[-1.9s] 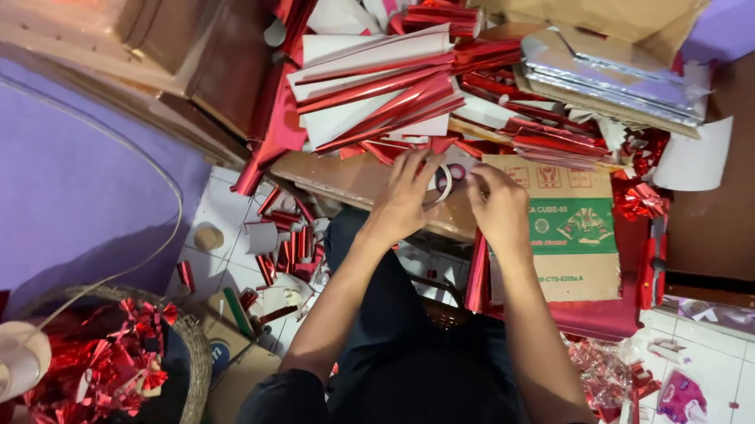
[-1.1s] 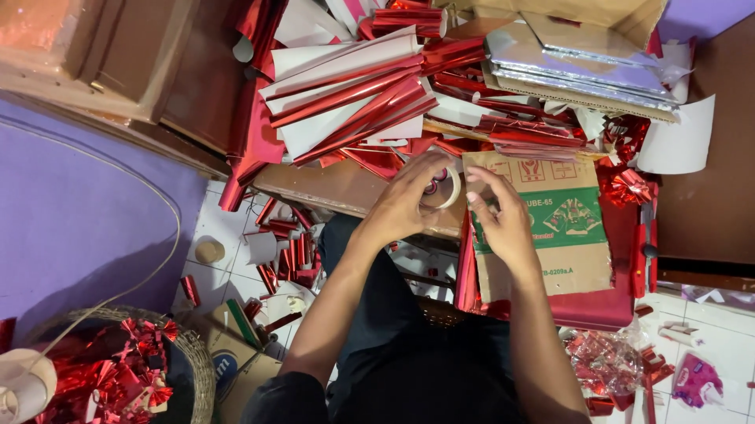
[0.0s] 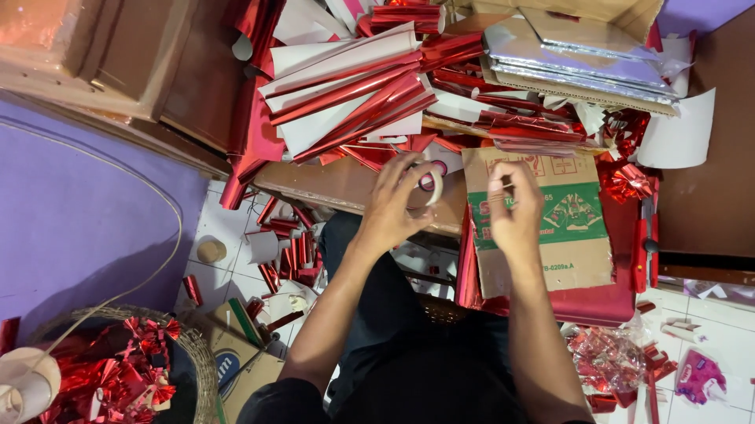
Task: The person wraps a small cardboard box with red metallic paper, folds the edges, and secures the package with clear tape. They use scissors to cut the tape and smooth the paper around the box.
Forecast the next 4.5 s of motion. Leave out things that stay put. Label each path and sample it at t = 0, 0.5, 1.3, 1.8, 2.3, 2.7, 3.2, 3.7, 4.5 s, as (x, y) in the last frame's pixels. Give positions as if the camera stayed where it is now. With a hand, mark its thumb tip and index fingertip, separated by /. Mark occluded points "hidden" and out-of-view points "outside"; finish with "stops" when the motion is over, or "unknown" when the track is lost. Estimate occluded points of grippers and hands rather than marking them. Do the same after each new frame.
clear tape roll: (425, 186) (431, 186) (420, 174) (412, 169) stops
flat cardboard box with red foil wrap: (539, 220) (539, 220) (539, 220) (539, 220) (539, 220) (539, 220) (539, 220) (540, 220) (606, 223)
clear tape strip: hidden hidden hidden hidden (394, 217) (400, 216) (460, 228) (560, 232) outside
left hand: (427, 209)/(432, 169) (441, 212)/(444, 166) (429, 198)/(433, 162) (369, 228)/(370, 227) (405, 223)/(405, 223) (409, 222)/(410, 219) (451, 239)/(452, 233) (475, 230)/(462, 215) (476, 225)/(475, 224)
right hand: (497, 178)/(491, 179) (453, 184)/(453, 178) (490, 190)/(487, 183) (421, 216)/(419, 208) (427, 221)/(424, 213) (437, 220)/(431, 210) (470, 222)/(468, 216) (558, 252)/(567, 232) (664, 230)/outside

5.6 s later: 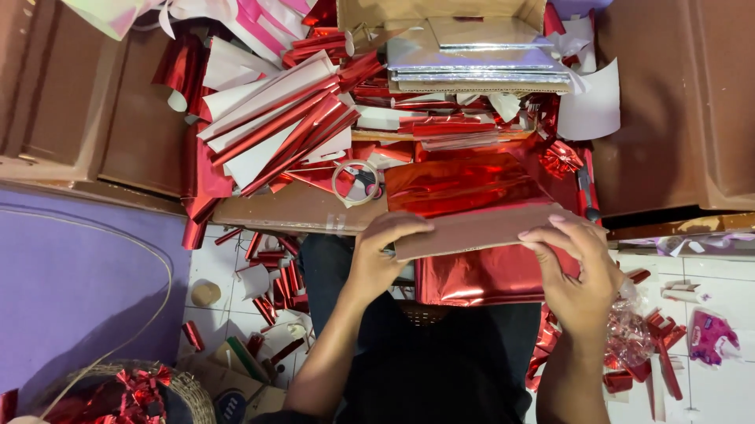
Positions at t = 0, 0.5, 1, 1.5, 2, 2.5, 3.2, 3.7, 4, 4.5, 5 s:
flat cardboard box with red foil wrap: (490, 231) (526, 179) (486, 185) (496, 237) (493, 222) (500, 223) (473, 224) (467, 224) stops
clear tape strip: hidden hidden (506, 223) (573, 200) (625, 184) (641, 182) (583, 207) (544, 224) (544, 223) (541, 229) (541, 230)
left hand: (427, 244)/(429, 226) (412, 227)/(415, 224) (371, 230)/(365, 182) (486, 238)/(489, 233) (504, 223)/(489, 217) (523, 223)/(509, 212) (541, 225)/(522, 212) (501, 205)/(521, 207) (500, 206)/(521, 207) (554, 251)/(519, 218) (552, 235)/(517, 229)
right hand: (532, 235)/(554, 222) (580, 229)/(705, 249) (542, 258)/(535, 248) (524, 249)/(596, 214) (559, 229)/(640, 200) (560, 233)/(659, 203) (573, 244)/(594, 236) (554, 235)/(556, 232) (554, 230)/(557, 227) (554, 226)/(557, 224) (552, 223)/(558, 223)

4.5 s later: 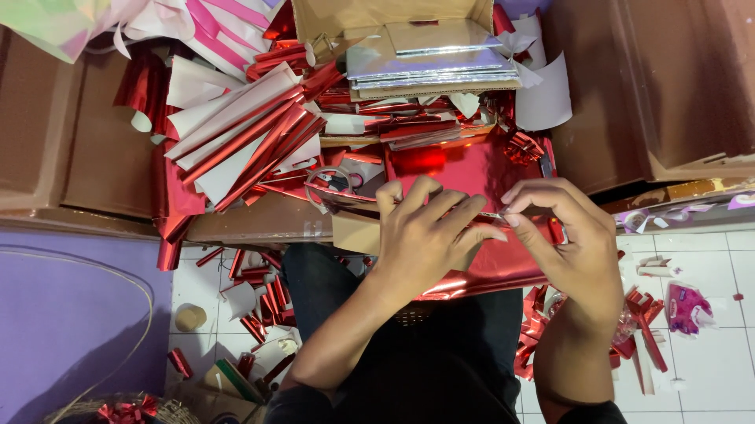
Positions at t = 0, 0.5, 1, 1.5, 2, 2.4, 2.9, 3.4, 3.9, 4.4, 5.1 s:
flat cardboard box with red foil wrap: (434, 223) (435, 223) (432, 230) (437, 224) (451, 191) (435, 202) (436, 203) (436, 203) (431, 215) (438, 214) (436, 223)
clear tape strip: hidden hidden hidden hidden hidden (306, 232) (317, 231) (383, 229) (460, 193) (580, 156) (531, 185)
left hand: (511, 236)/(477, 208) (507, 221)/(477, 219) (476, 230)/(508, 229) (472, 216)/(479, 224) (399, 202)/(375, 170) (339, 247)/(335, 243) (321, 237)/(324, 239) (383, 236)/(381, 234) (395, 172)/(369, 164) (358, 197)/(357, 194) (463, 211)/(455, 209)
right hand: (509, 213)/(511, 210) (507, 210)/(513, 209) (499, 211)/(505, 225) (497, 226)/(493, 219) (508, 146)/(512, 132) (379, 210)/(376, 202) (375, 219)/(371, 205) (387, 220)/(384, 213) (467, 195)/(466, 192) (536, 189)/(598, 170) (500, 222)/(556, 198)

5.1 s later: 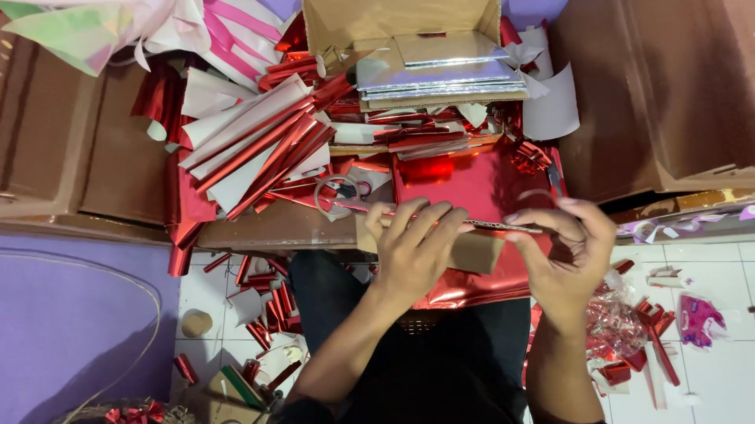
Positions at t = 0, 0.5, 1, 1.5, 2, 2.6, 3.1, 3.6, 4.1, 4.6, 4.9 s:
flat cardboard box with red foil wrap: (442, 231) (435, 229) (432, 230) (434, 236) (433, 234) (428, 217) (437, 216) (419, 216) (417, 218) (429, 223) (429, 223)
clear tape strip: (537, 194) (499, 225) (495, 216) (495, 230) hidden hidden hidden hidden hidden hidden hidden
clear tape strip: hidden hidden hidden hidden hidden hidden hidden (312, 240) (319, 239) (393, 236) (435, 223)
left hand: (470, 219)/(462, 217) (446, 204)/(466, 210) (440, 210)/(465, 209) (490, 232)/(472, 230) (468, 251)/(505, 246) (458, 217)/(471, 198) (392, 227)/(385, 203) (330, 258)/(320, 261) (319, 248)/(323, 251) (385, 242)/(384, 237) (420, 241)/(420, 226)
right hand: (506, 230)/(562, 208) (508, 229)/(517, 219) (492, 224)/(511, 209) (506, 227)/(512, 219) (494, 238)/(504, 243) (495, 220)/(500, 207) (472, 182)/(491, 143) (411, 237)/(405, 213) (408, 239)/(404, 212) (407, 237)/(399, 221) (447, 215)/(449, 212)

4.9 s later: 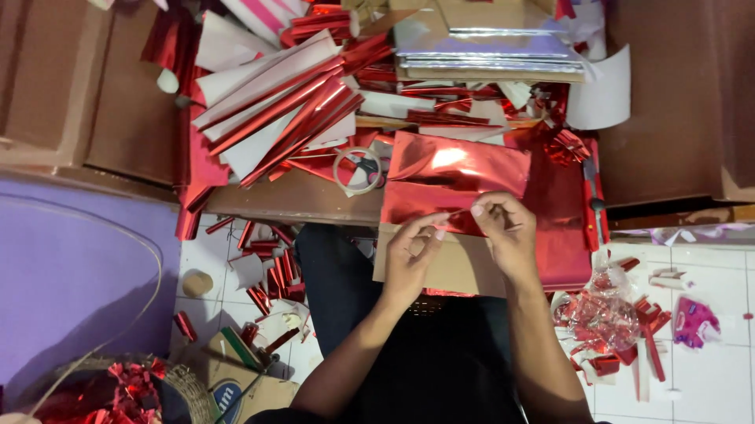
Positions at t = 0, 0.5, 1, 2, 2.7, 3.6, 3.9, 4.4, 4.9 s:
flat cardboard box with red foil wrap: (453, 212) (462, 225) (484, 214) (449, 234) (445, 240) (452, 239) (455, 238) (467, 230) (470, 243)
clear tape strip: (461, 212) (534, 184) (674, 154) (523, 207) (524, 227) hidden hidden hidden hidden
left hand: (445, 230)/(446, 214) (417, 162)/(392, 148) (392, 183)/(377, 167) (483, 201)/(504, 196) (510, 229)/(499, 225) (473, 242)/(519, 245) (485, 235)/(509, 234) (415, 197)/(410, 201) (430, 203)/(424, 213)
right hand: (474, 205)/(476, 201) (535, 197)/(544, 184) (605, 194)/(694, 182) (520, 222)/(541, 206) (536, 220)/(537, 220) (529, 281)/(529, 235) (515, 245)/(516, 239) (561, 198)/(562, 188) (512, 196)/(511, 189)

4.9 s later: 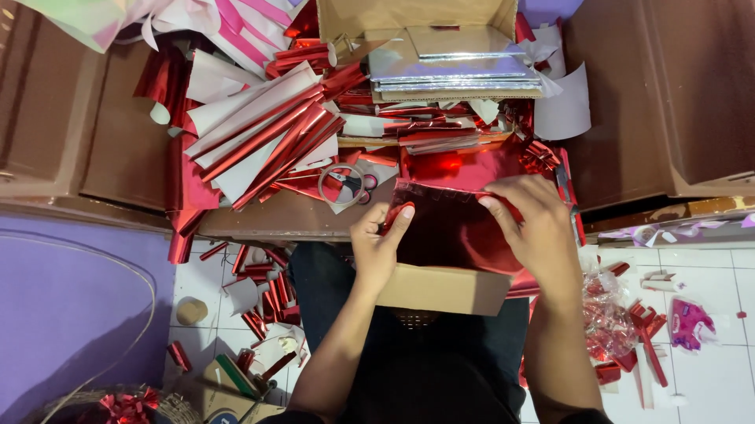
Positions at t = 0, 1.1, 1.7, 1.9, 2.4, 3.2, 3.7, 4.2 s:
flat cardboard box with red foil wrap: (451, 247) (435, 225) (441, 223) (450, 232) (479, 212) (462, 236) (453, 259) (451, 215)
left hand: (410, 211)/(406, 221) (345, 206)/(354, 212) (360, 207)/(341, 188) (378, 222)/(370, 213) (389, 239)/(381, 246) (412, 262)/(402, 249) (387, 274)/(391, 275) (434, 206)/(427, 179)
right hand: (483, 199)/(482, 192) (506, 246)/(498, 237) (511, 238)/(501, 227) (516, 223)/(521, 212) (522, 221)/(596, 193) (467, 237)/(481, 198) (456, 271)/(455, 233) (456, 193)/(461, 166)

